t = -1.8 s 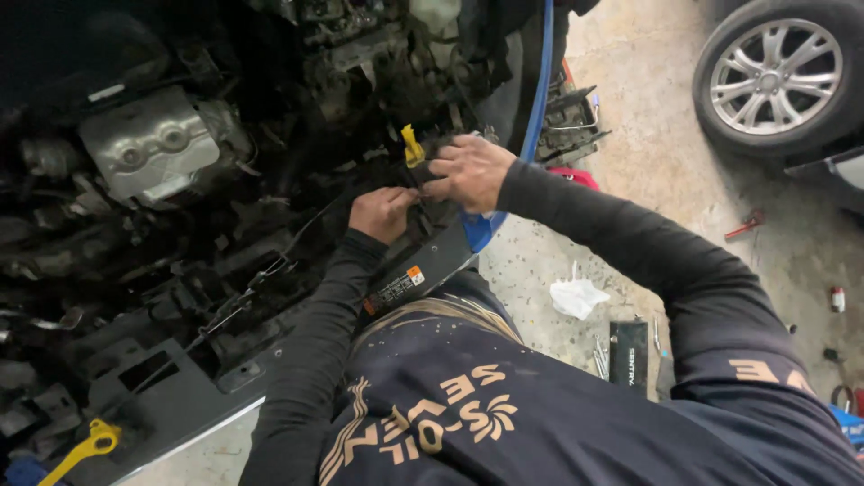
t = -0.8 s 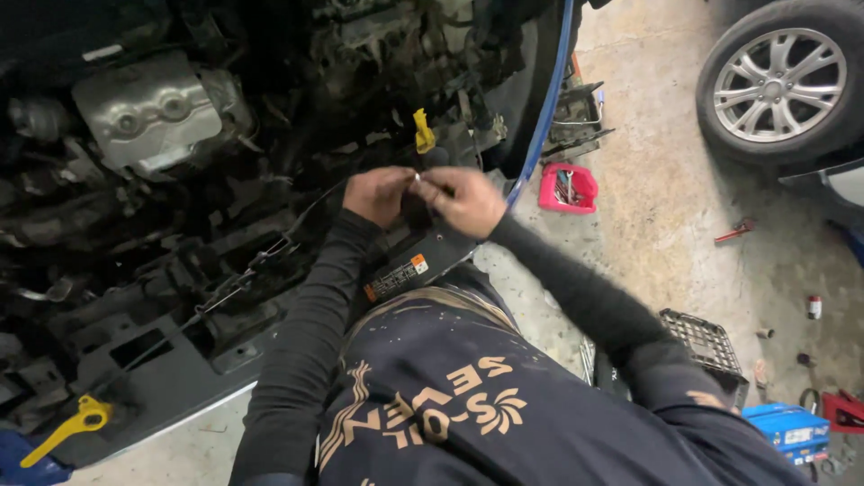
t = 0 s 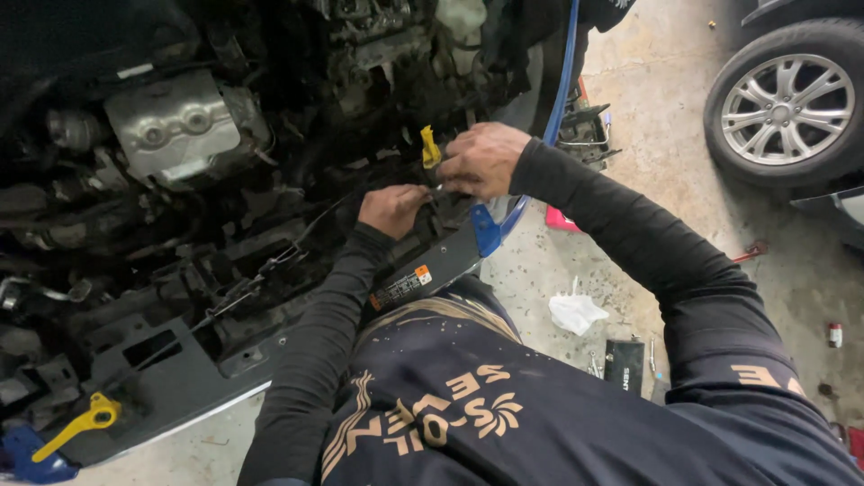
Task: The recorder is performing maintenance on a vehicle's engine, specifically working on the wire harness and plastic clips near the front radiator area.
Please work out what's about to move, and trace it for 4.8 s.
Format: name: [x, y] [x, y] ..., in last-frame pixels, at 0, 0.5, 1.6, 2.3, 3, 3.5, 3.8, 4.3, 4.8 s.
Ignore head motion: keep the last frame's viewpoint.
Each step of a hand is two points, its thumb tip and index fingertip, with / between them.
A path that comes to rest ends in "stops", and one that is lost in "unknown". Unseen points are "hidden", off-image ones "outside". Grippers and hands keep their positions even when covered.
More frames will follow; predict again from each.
small silver wrench: [443, 182] [445, 177] [435, 168] [438, 210] [443, 191] [440, 180] [443, 182] [438, 197] [423, 209]
left hand: [424, 198]/[424, 192] [416, 200]/[424, 196] [409, 205]/[416, 195] [405, 208]/[417, 195] [412, 208]/[424, 194] [413, 199]/[423, 188] [410, 201]/[425, 188] [408, 203]/[424, 187] [418, 204]/[423, 190]
right hand: [452, 189]/[448, 179] [452, 192]/[448, 178] [433, 210]/[423, 197] [437, 217]/[440, 208] [445, 209]/[441, 201] [447, 203]/[439, 190] [446, 200]/[440, 190] [433, 212]/[436, 203] [422, 203]/[416, 202]

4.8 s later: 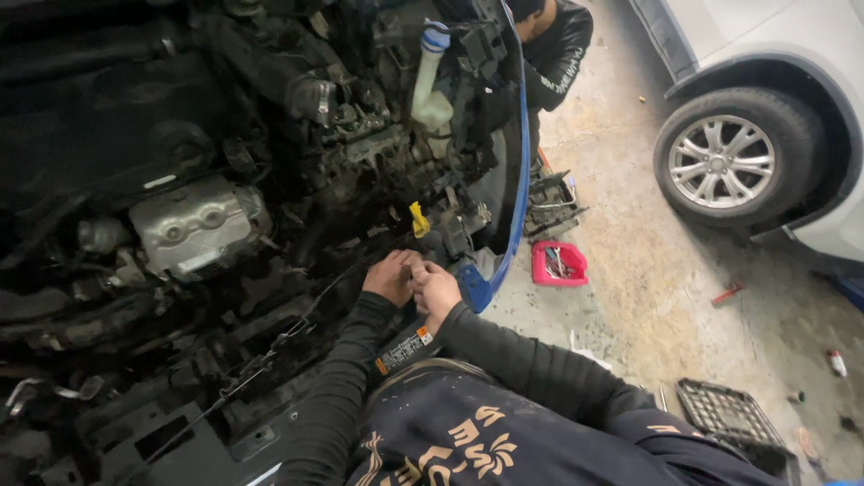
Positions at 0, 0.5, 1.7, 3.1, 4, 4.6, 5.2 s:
small silver wrench: [417, 278] [417, 277] [425, 263] [418, 271] [425, 267] stops
right hand: [416, 273]/[410, 272] [422, 267]/[415, 276] [423, 258]/[421, 273] [420, 256]/[408, 275] [420, 277]/[426, 271] [437, 275]/[434, 269] [430, 274]/[433, 264]

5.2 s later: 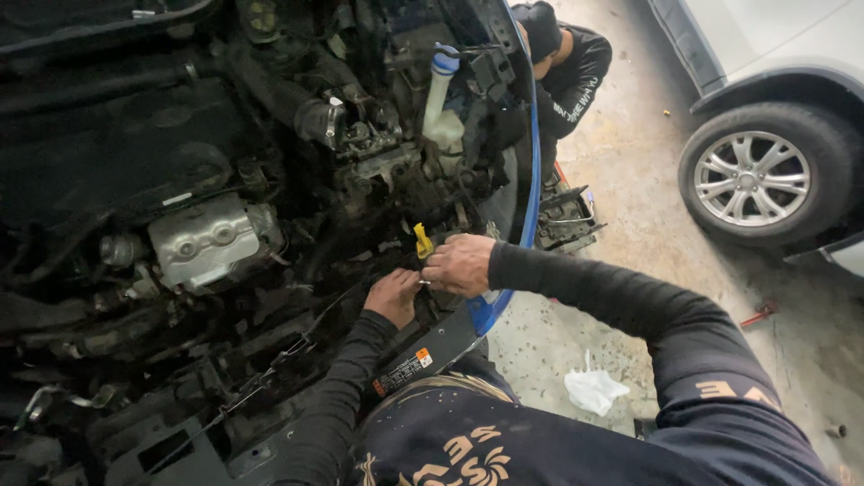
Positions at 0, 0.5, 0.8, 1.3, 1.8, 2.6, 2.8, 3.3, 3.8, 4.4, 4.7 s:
small silver wrench: [433, 275] [436, 276] [434, 280] [432, 289] [441, 271] [430, 288] [438, 281] [433, 258] [426, 256] [433, 266] [429, 276]
right hand: [436, 287]/[438, 277] [438, 287]/[440, 274] [437, 293]/[441, 280] [431, 289]/[440, 287] [451, 281]/[439, 271] [428, 289]/[436, 288] [438, 284]/[445, 276] [453, 279]/[432, 277] [457, 278]/[426, 281] [451, 284]/[437, 277] [438, 296]/[434, 285]

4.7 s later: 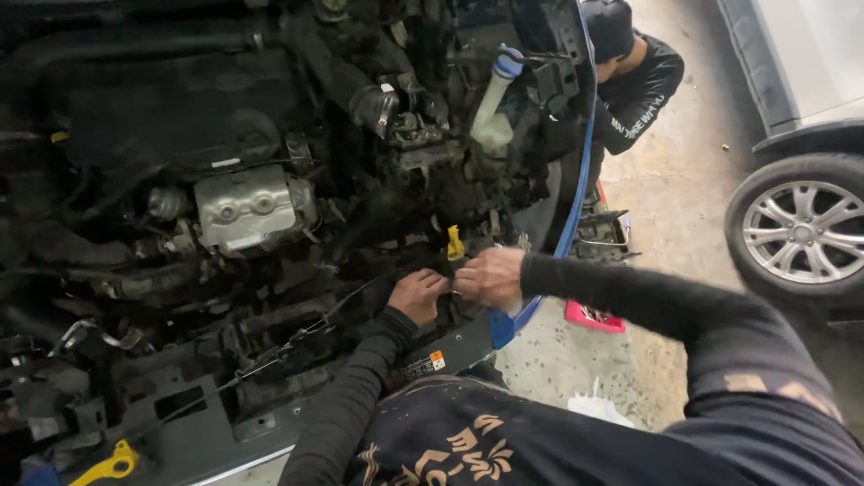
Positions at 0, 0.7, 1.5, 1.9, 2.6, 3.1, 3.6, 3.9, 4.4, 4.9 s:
small silver wrench: [463, 281] [460, 284] [465, 264] [461, 259] [460, 286] [455, 290] [465, 257] [463, 254] [464, 255] [454, 296]
right hand: [470, 301]/[467, 291] [459, 286]/[469, 282] [478, 281]/[457, 277] [478, 284]/[453, 282] [459, 302]/[459, 290] [454, 291]/[461, 288] [480, 278]/[460, 275] [480, 278]/[457, 277] [475, 279]/[461, 276] [449, 303]/[453, 298]

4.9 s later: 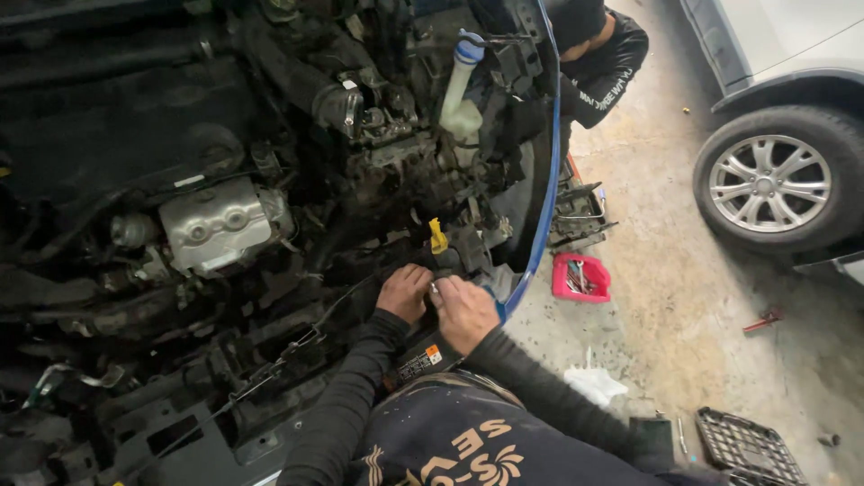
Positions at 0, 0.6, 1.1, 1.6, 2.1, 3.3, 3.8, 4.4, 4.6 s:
small silver wrench: [439, 293] [450, 255] [428, 247] [439, 245] [448, 282] [450, 261] [452, 260] [447, 276] [450, 286]
right hand: [434, 300]/[437, 295] [474, 270]/[446, 265] [450, 261]/[428, 267] [461, 270]/[438, 272] [464, 306]/[444, 290] [468, 275]/[442, 276] [470, 281]/[440, 275] [461, 284]/[437, 280] [454, 289]/[447, 280]

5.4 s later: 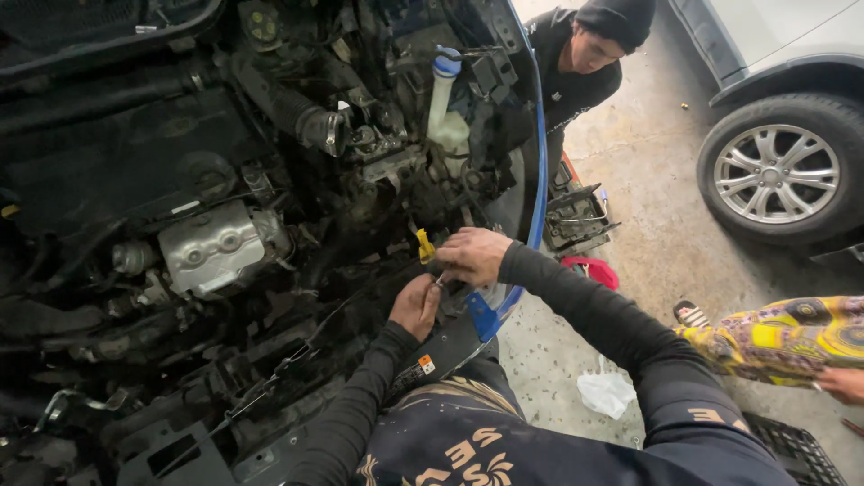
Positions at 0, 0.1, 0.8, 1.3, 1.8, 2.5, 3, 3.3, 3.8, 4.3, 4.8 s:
small silver wrench: [444, 274] [445, 274] [443, 284] [440, 295] [439, 294] [433, 295] [437, 291] [438, 281] [442, 262] [438, 276] [438, 280]
right hand: [446, 279]/[445, 265] [449, 279]/[443, 261] [458, 295]/[456, 287] [444, 302]/[444, 293] [431, 286]/[436, 303] [425, 288]/[424, 304] [434, 275]/[437, 289] [431, 278]/[442, 285] [439, 286]/[446, 278] [434, 294]/[434, 285] [437, 296]/[428, 288]

